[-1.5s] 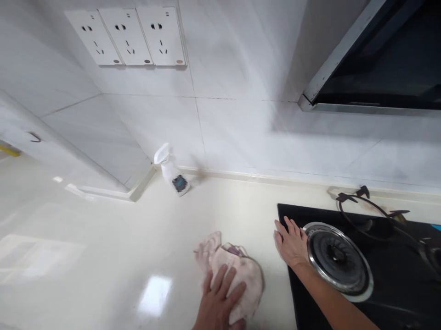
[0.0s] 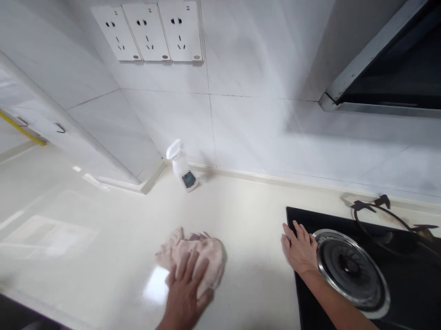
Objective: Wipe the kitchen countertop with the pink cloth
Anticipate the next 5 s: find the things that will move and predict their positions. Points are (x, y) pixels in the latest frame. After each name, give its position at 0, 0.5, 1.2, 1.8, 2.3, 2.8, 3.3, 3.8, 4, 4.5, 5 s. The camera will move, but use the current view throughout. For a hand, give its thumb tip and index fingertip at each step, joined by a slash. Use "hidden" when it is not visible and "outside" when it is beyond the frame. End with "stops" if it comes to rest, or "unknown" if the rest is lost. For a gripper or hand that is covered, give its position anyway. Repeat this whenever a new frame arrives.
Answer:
pink cloth: (192, 260) (172, 230) (189, 268) (197, 213) (235, 240) (188, 235) (185, 202) (254, 217) (257, 237) (253, 254) (253, 254)
left hand: (206, 285)/(208, 262) (195, 231)/(187, 220) (204, 296)/(206, 271) (219, 218)/(211, 205) (249, 272)/(250, 247) (204, 252)/(202, 234) (208, 202)/(198, 192) (273, 241)/(268, 219) (276, 274)/(275, 246) (234, 267)/(234, 246) (201, 254)/(197, 238)

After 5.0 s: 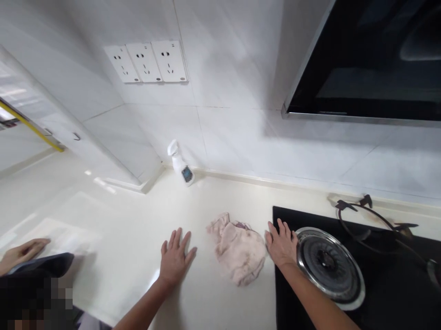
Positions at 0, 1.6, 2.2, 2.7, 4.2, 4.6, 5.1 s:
pink cloth: (238, 249) (265, 201) (275, 229) hidden (248, 215) (219, 257) (253, 218)
right hand: (269, 233)/(270, 223) (255, 198)/(255, 191) (265, 232)/(264, 219) unknown

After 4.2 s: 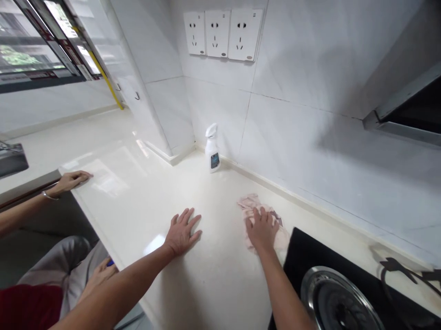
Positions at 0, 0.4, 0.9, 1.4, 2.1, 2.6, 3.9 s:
pink cloth: (263, 224) (221, 251) (266, 228) (285, 229) (285, 290) (299, 241) (249, 234)
right hand: (250, 220)/(254, 210) (201, 265)/(204, 242) (256, 227)/(255, 216) (279, 226)/(281, 218) (281, 292)/(283, 273) (295, 234)/(298, 226) (237, 233)/(239, 220)

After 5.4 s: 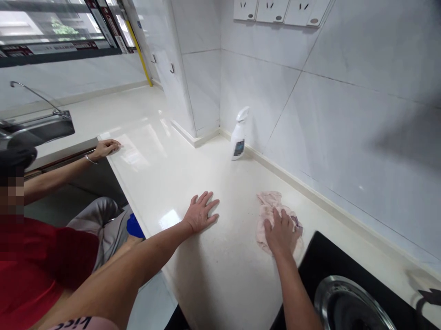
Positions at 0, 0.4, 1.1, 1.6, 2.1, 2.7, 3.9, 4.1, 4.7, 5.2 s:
pink cloth: (278, 224) (250, 242) (232, 218) (235, 244) (253, 286) (237, 234) (251, 274) (261, 264) (285, 229) (283, 236)
right hand: (269, 220)/(275, 211) (236, 244)/(240, 226) (220, 217)/(218, 205) (222, 246)/(222, 227) (244, 302)/(245, 280) (226, 235)/(226, 220) (248, 286)/(244, 267) (257, 269)/(255, 252) (280, 230)/(280, 219) (276, 240)/(279, 228)

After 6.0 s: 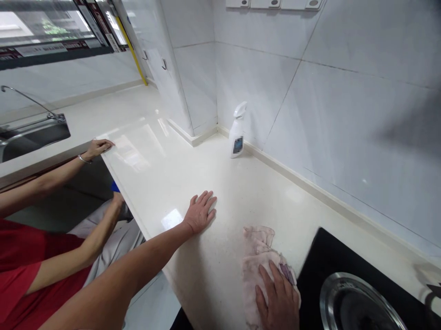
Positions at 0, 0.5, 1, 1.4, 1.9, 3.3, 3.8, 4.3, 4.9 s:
pink cloth: (269, 275) (270, 282) (282, 289) (283, 252) (288, 234) (267, 222) (271, 193) (257, 259) (248, 249)
right hand: (258, 288)/(260, 267) (266, 300)/(263, 283) (278, 308)/(280, 290) (277, 252)/(279, 237) (285, 234)/(285, 222) (257, 222)/(261, 210) (263, 193)/(268, 183) (245, 268)/(247, 247) (239, 251)/(240, 235)

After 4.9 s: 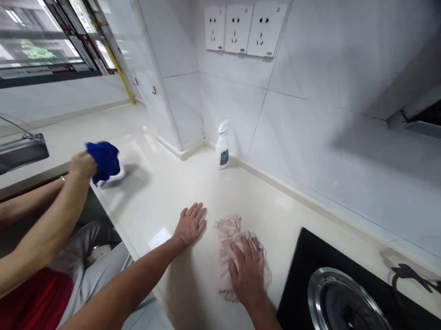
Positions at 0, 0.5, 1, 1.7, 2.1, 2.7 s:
pink cloth: (240, 258) (238, 235) (238, 235) (237, 230) (252, 223) (261, 204)
left hand: (203, 221)/(206, 210) (202, 220)/(204, 209) (201, 219)/(204, 208) (222, 227)/(225, 211) (258, 236)/(263, 220) (264, 207)/(266, 199)
right hand: (232, 260)/(231, 244) (273, 235)/(272, 227) (289, 243)/(301, 236) stops

